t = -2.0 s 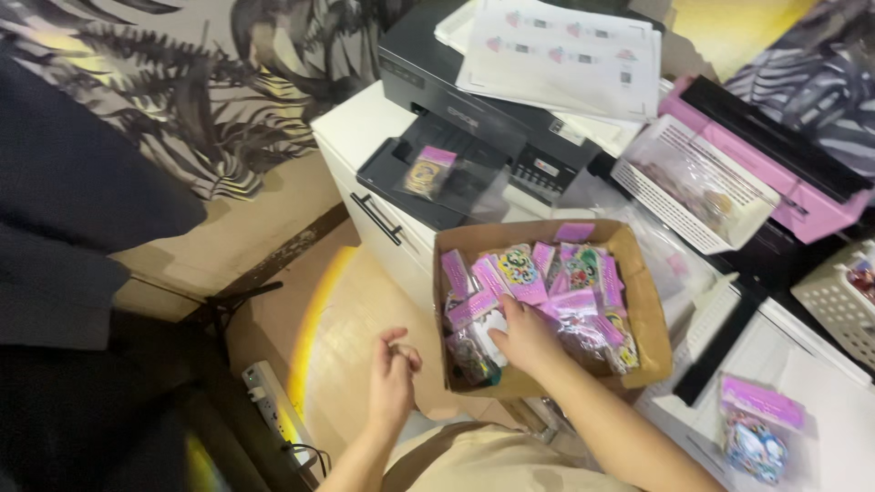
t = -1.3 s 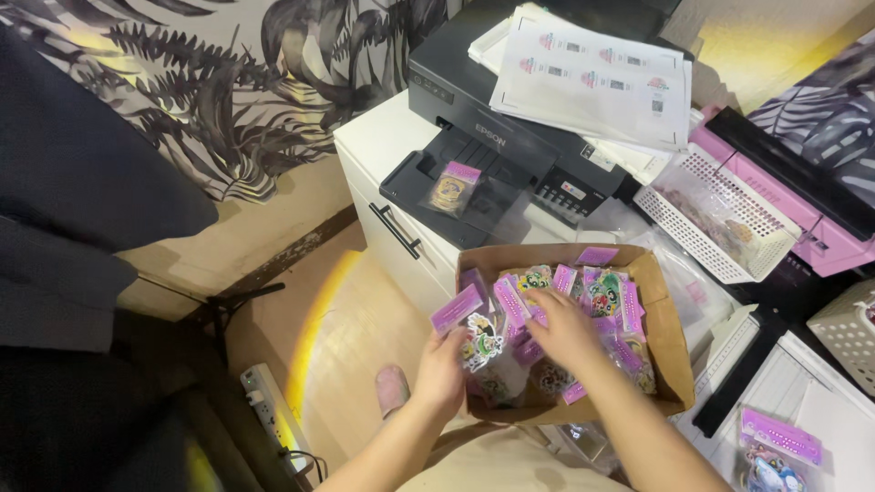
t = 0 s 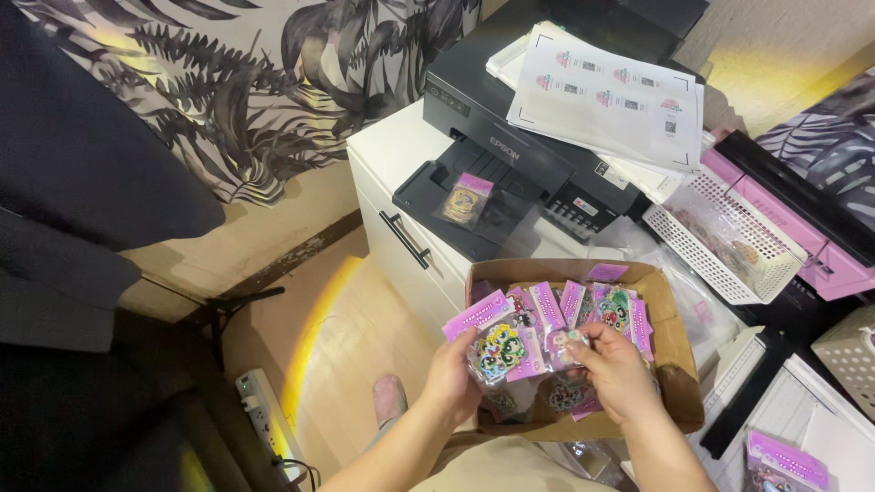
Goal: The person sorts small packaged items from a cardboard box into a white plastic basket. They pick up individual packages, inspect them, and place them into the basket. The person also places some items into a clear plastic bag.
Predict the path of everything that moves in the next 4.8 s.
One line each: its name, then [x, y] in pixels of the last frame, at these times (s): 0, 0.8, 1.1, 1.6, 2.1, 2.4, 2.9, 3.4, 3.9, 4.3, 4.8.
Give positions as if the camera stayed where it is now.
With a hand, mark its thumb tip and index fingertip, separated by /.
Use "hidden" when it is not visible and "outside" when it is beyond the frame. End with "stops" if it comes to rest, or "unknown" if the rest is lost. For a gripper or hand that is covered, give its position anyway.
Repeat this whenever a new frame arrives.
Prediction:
stack of purple-topped sticker packets: [492, 342] [413, 351] [396, 351] [383, 327] [420, 365] [436, 355] [448, 359] [424, 351] [515, 365] [522, 369] [526, 380]
small pastel sticker packet: [563, 342] [520, 250] [535, 247] [589, 342] [590, 342] hidden hidden hidden hidden hidden hidden
left hand: [478, 335]/[491, 331] [406, 367]/[401, 344] [385, 366]/[385, 345] [368, 336]/[368, 330] [410, 371]/[417, 355] [426, 363]/[427, 341] [446, 370]/[440, 352] [415, 363]/[410, 342] [522, 365]/[515, 336] [532, 378]/[522, 343] [512, 353]/[508, 359]
right hand: [572, 354]/[578, 346] [542, 269]/[541, 257] [556, 264]/[553, 252] [585, 362]/[597, 344] [496, 314]/[498, 316] [561, 309]/[557, 316] [538, 314]/[538, 306] [572, 306]/[568, 298] [560, 330]/[552, 311] [580, 341]/[570, 339] [617, 322]/[610, 309]

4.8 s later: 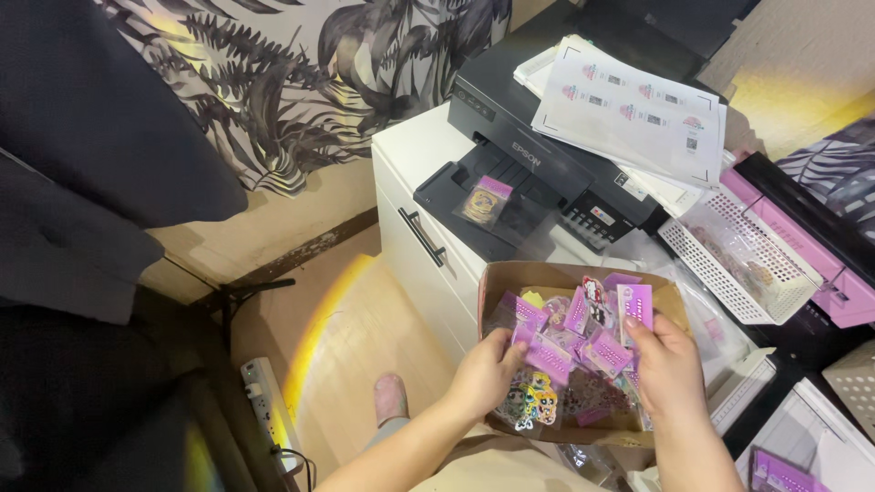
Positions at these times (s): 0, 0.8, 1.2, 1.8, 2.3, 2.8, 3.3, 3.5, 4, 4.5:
stack of purple-topped sticker packets: [536, 379] [497, 374] [432, 363] [429, 355] [493, 349] [502, 384] [418, 381] [432, 375] [501, 361] [469, 356]
left hand: [524, 351]/[519, 357] [482, 359]/[486, 339] [422, 356]/[419, 348] [415, 356]/[417, 343] [478, 343]/[486, 325] [463, 328]/[515, 351] [398, 359]/[399, 351] [417, 364]/[411, 347] [491, 341]/[476, 334] [442, 351]/[433, 328]
right hand: [629, 328]/[623, 315] [497, 368]/[519, 304] [521, 313]/[513, 303] [517, 353]/[525, 356] [619, 339]/[620, 331] [502, 408]/[503, 372] [520, 373]/[500, 335] [524, 379]/[513, 377] [602, 332]/[602, 328] [558, 340]/[552, 328]

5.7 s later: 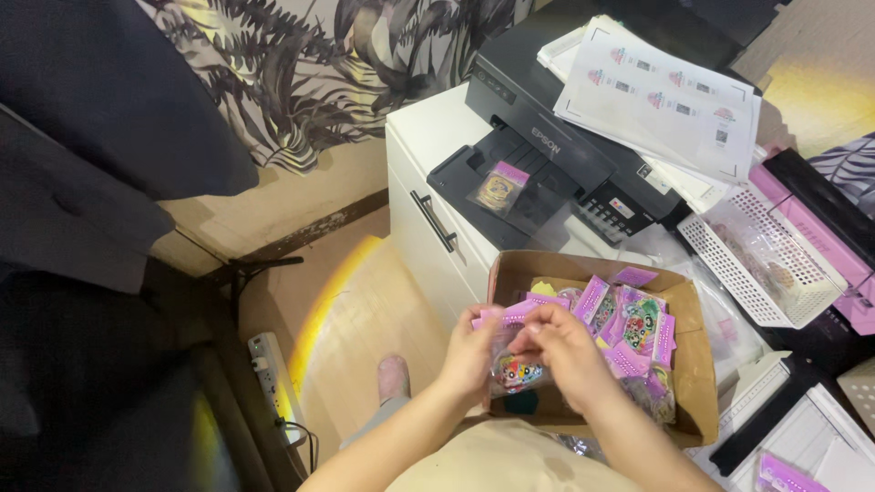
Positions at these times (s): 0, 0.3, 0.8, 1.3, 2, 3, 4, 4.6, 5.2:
stack of purple-topped sticker packets: [514, 355] [444, 335] [441, 338] [534, 375] [639, 414] outside [788, 479] stops
second stack of purple-topped sticker packets: hidden hidden hidden hidden hidden hidden [578, 372] [524, 361] [462, 342]
left hand: [501, 320]/[498, 322] [431, 324]/[416, 306] [422, 330]/[414, 313] [518, 353]/[514, 336] [572, 363]/[586, 366] [646, 454]/[649, 427] [455, 387]/[455, 370] [519, 385]/[531, 361] [457, 350]/[465, 322]
right hand: [534, 336]/[525, 333] [569, 319]/[570, 308] [557, 359]/[552, 358] [603, 363]/[607, 346] [632, 467]/[625, 483] outside [573, 391]/[577, 336] [543, 350]/[532, 344] [562, 343]/[556, 325]

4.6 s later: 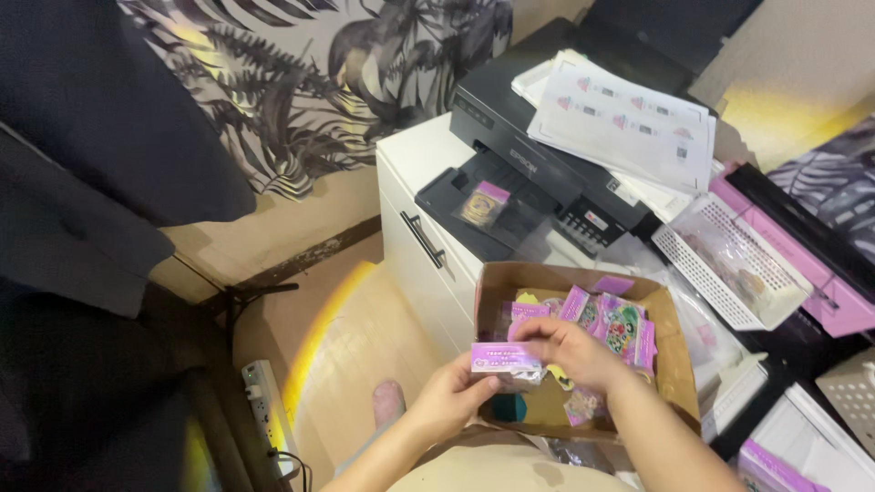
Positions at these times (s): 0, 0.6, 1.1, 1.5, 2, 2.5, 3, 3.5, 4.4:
second stack of purple-topped sticker packets: [506, 366] [448, 350] [523, 358] [451, 344] [456, 352] [452, 355] [444, 351] [459, 357] [501, 357]
left hand: [500, 388]/[511, 365] [442, 358]/[450, 333] [517, 361]/[532, 352] [442, 359]/[447, 333] [445, 368]/[455, 338] [448, 377]/[452, 347] [432, 351]/[437, 343] [444, 355]/[453, 343] [508, 336]/[535, 334]
right hand: [524, 356]/[513, 350] [544, 352]/[539, 336] [544, 382]/[536, 320] [557, 360]/[562, 330] [529, 368]/[531, 374] [504, 369]/[499, 361] [510, 376]/[513, 358] [572, 347]/[592, 325] [525, 363]/[504, 367]

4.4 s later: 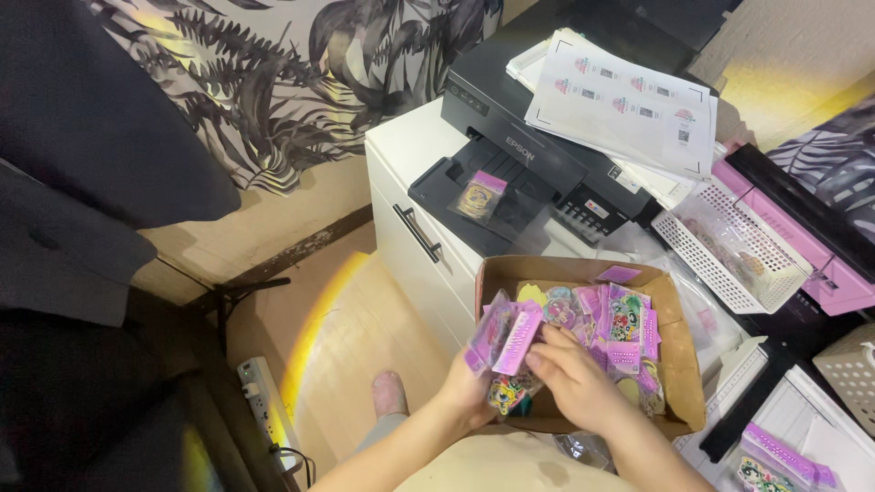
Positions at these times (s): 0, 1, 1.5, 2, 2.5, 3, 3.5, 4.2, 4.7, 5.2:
second stack of purple-topped sticker packets: [506, 355] [514, 366] [524, 366] [521, 363] [511, 353] [512, 367] [500, 359] [537, 386] [522, 375] [508, 370]
left hand: [513, 334]/[539, 329] [525, 332]/[555, 345] [538, 342]/[564, 349] [536, 343]/[559, 350] [516, 319]/[548, 331] [508, 325]/[540, 343] [477, 314]/[523, 346] [491, 336]/[552, 359] [514, 384]/[531, 368] [498, 365]/[518, 363]
right hand: [531, 361]/[508, 364] [578, 369]/[564, 336] [568, 368]/[552, 354] [570, 363]/[549, 356] [585, 393]/[578, 377] [531, 379]/[522, 345] [567, 399]/[547, 397] [546, 386]/[534, 359] [577, 341]/[565, 326] [592, 345]/[604, 320]

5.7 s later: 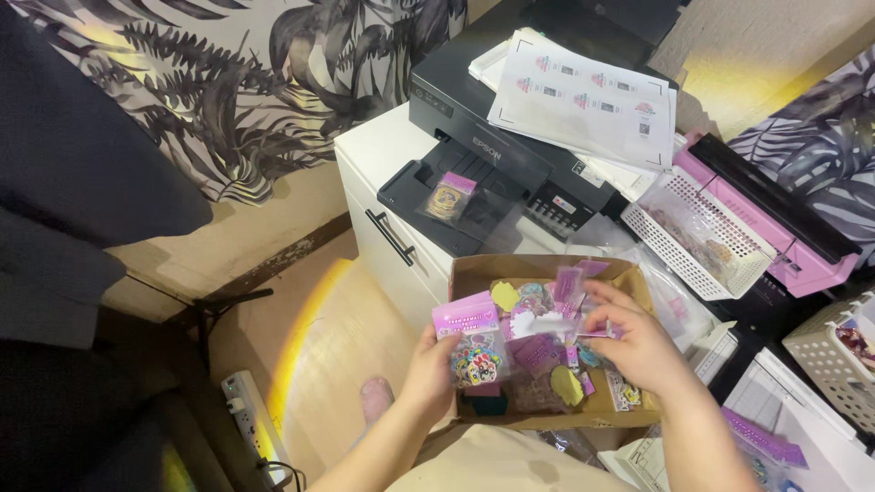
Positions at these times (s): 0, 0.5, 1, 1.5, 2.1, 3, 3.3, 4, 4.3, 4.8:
second stack of purple-topped sticker packets: [472, 342] [500, 372] [492, 382] [495, 392] [463, 357] [426, 338] [438, 335] [434, 338] [450, 340] [476, 346]
left hand: [460, 343]/[460, 325] [484, 353]/[497, 343] [489, 366]/[491, 341] [491, 404]/[498, 383] [408, 321]/[468, 326] [412, 338]/[415, 323] [423, 336]/[427, 320] [416, 339]/[424, 330] [443, 364]/[443, 328] [468, 360]/[468, 332]
right hand: [589, 350]/[587, 346] [497, 373]/[484, 358] [481, 343]/[476, 324] [552, 318]/[562, 291] [483, 368]/[467, 344] [495, 334]/[497, 334] [503, 326]/[531, 340] [581, 328]/[611, 308] [588, 343]/[596, 319] [614, 317]/[621, 308]

